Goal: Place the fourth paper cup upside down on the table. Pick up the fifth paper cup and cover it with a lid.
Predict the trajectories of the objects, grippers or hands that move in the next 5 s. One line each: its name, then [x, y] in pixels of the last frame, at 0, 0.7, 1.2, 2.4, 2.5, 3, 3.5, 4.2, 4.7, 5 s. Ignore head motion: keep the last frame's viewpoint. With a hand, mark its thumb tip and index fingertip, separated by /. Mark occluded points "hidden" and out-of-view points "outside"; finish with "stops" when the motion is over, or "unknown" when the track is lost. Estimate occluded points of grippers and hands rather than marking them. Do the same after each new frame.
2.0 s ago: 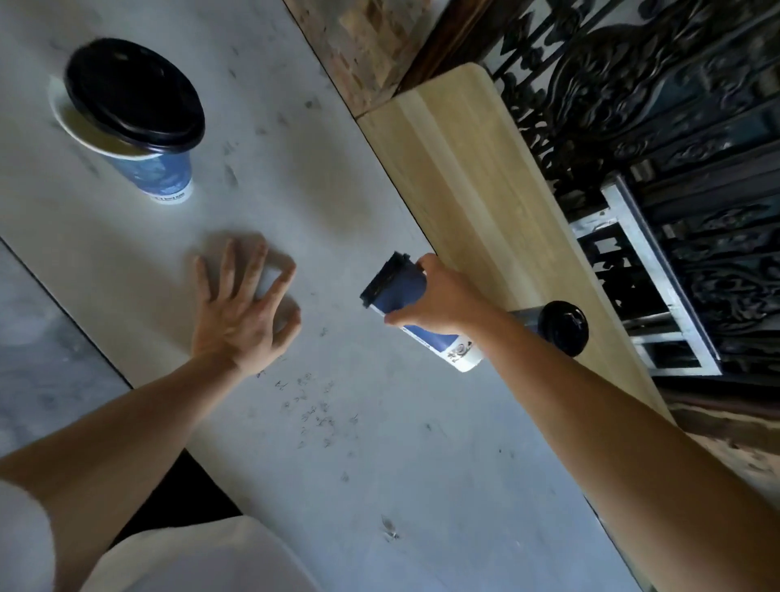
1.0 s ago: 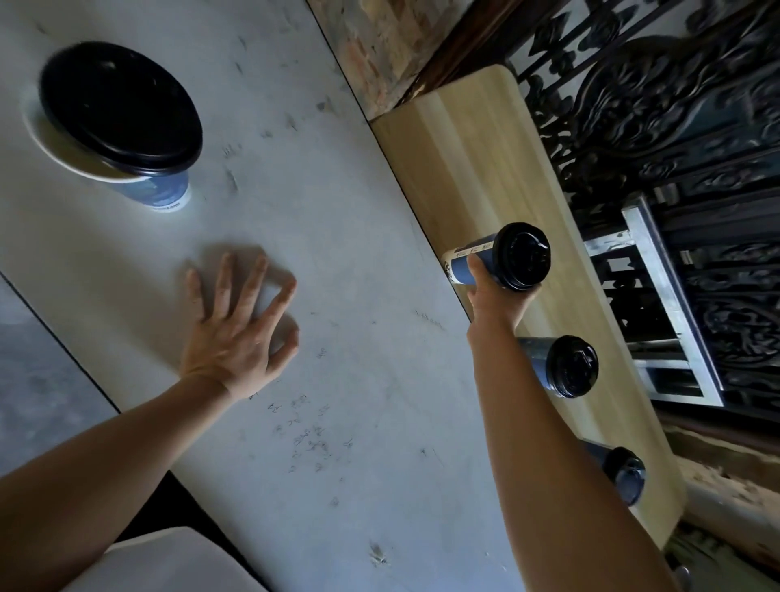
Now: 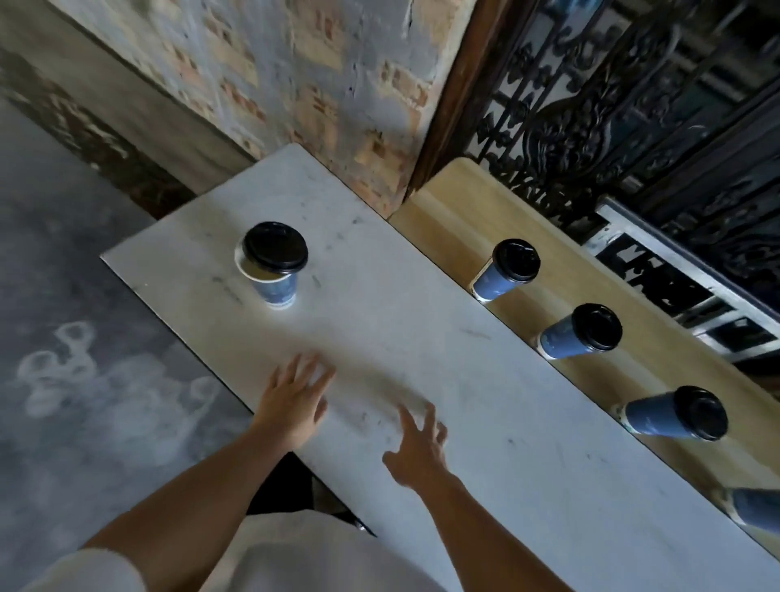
blue paper cup: [273, 282] [273, 282] [273, 282] [263, 277] [261, 278] [259, 282] [256, 282] [266, 277] stops
black plastic lid: [275, 247] [275, 247] [275, 247] [265, 252] [264, 254] [260, 254] [261, 255] [275, 266] stops
left hand: [315, 420]/[321, 389] [212, 331]/[245, 318] [244, 315]/[258, 283] [266, 299]/[284, 256] [266, 299]/[284, 255] [264, 299]/[283, 254] [254, 246]/[273, 250] [267, 229]/[271, 241] [268, 233]/[283, 238] [263, 235]/[283, 237]
right hand: [392, 455]/[400, 401] [288, 371]/[310, 349] [278, 357]/[297, 352] [248, 262]/[285, 227] [249, 265]/[281, 230] [249, 265]/[277, 227] [245, 267]/[278, 230] [302, 278]/[295, 267] [305, 281]/[297, 262] [311, 272]/[311, 262]

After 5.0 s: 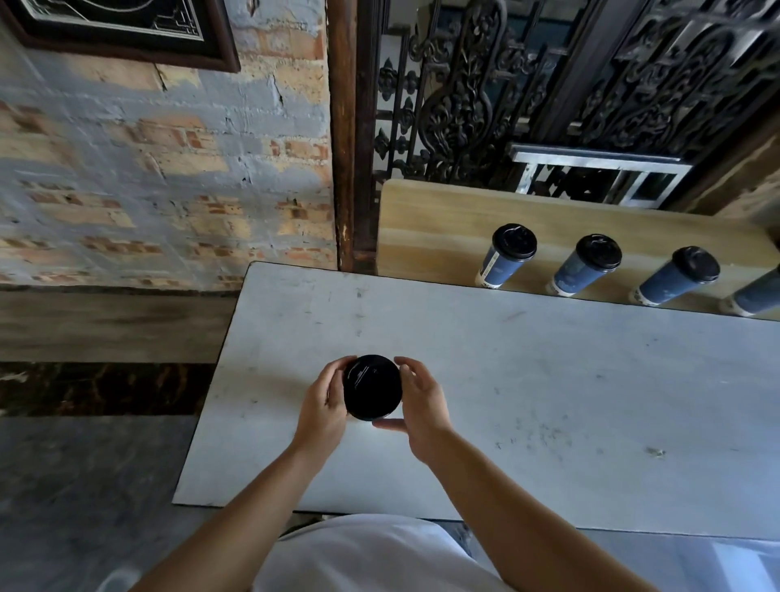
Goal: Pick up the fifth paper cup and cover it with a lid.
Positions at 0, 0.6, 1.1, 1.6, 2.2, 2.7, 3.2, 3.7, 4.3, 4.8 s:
blue paper cup: [369, 400] [363, 406] [366, 403] [363, 400] [364, 399] [360, 413] stops
black plastic lid: [372, 387] [365, 397] [367, 391] [363, 388] [364, 386] [368, 385] [362, 404] [362, 397] [364, 403] [364, 407]
left hand: [340, 371]/[361, 360] [335, 366]/[339, 379] [341, 359]/[370, 355] [331, 367]/[343, 366] [334, 363]/[359, 355] [334, 380]/[345, 370] [332, 379]/[337, 395] [334, 371]/[339, 381] [347, 370]/[356, 373] [352, 372]/[370, 380]
right hand: [400, 371]/[389, 362] [393, 374]/[373, 377] [394, 369]/[379, 371] [396, 376]/[378, 378] [398, 375]/[379, 368] [396, 379]/[383, 378] [387, 376]/[367, 383] [389, 373]/[372, 380] [381, 377]/[369, 383] [375, 377]/[366, 388]

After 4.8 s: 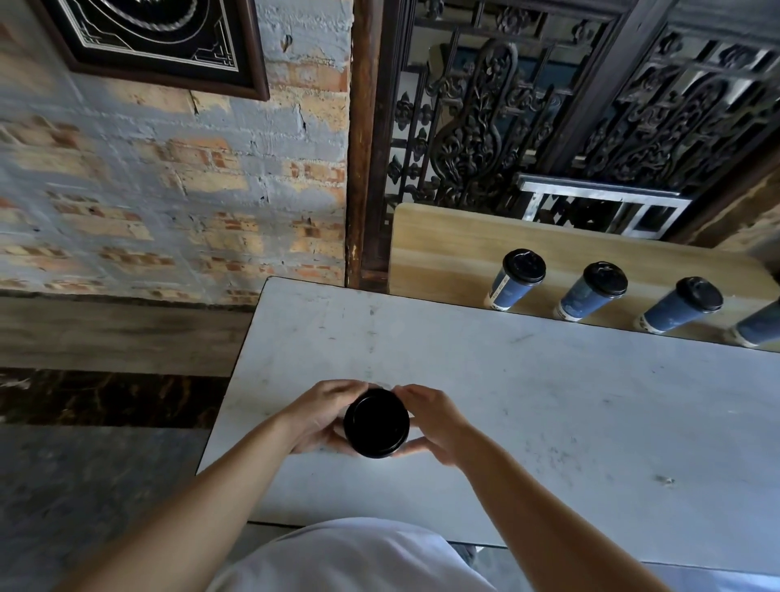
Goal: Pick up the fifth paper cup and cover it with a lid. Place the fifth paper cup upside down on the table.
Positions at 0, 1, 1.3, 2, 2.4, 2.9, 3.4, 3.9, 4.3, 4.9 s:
blue paper cup: [374, 428] [392, 460] [406, 437] [453, 356] [473, 319] [490, 308] [485, 319] stops
black plastic lid: [377, 422] [390, 416] [393, 396] [418, 371] [455, 338] [467, 345] [463, 357] stops
left hand: [369, 386]/[386, 394] [357, 437]/[343, 425] [378, 413]/[334, 378] [391, 409]/[351, 397] [390, 410]/[354, 396] stops
right hand: [391, 392]/[382, 403] [381, 488]/[393, 442] [398, 467]/[408, 427] [467, 374]/[443, 338] [493, 309]/[466, 291] [489, 306]/[468, 289] [487, 318]/[463, 302] stops

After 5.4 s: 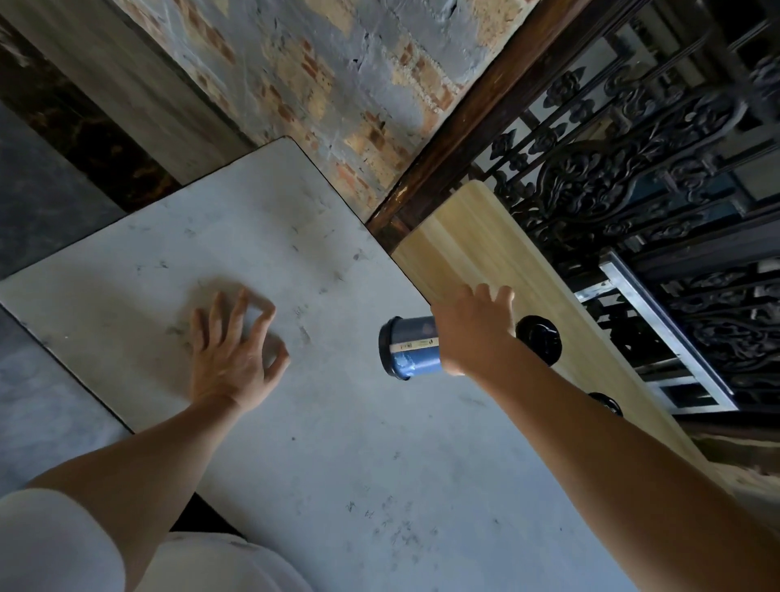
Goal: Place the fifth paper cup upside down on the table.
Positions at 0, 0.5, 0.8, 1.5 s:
blue paper cup: [424, 345] [457, 254] [458, 260] [441, 272]
black plastic lid: [389, 348] [464, 208] [490, 247] [472, 262]
right hand: [449, 346]/[444, 319] [439, 267]/[464, 253] [432, 267]/[463, 266] [421, 281]/[451, 281]

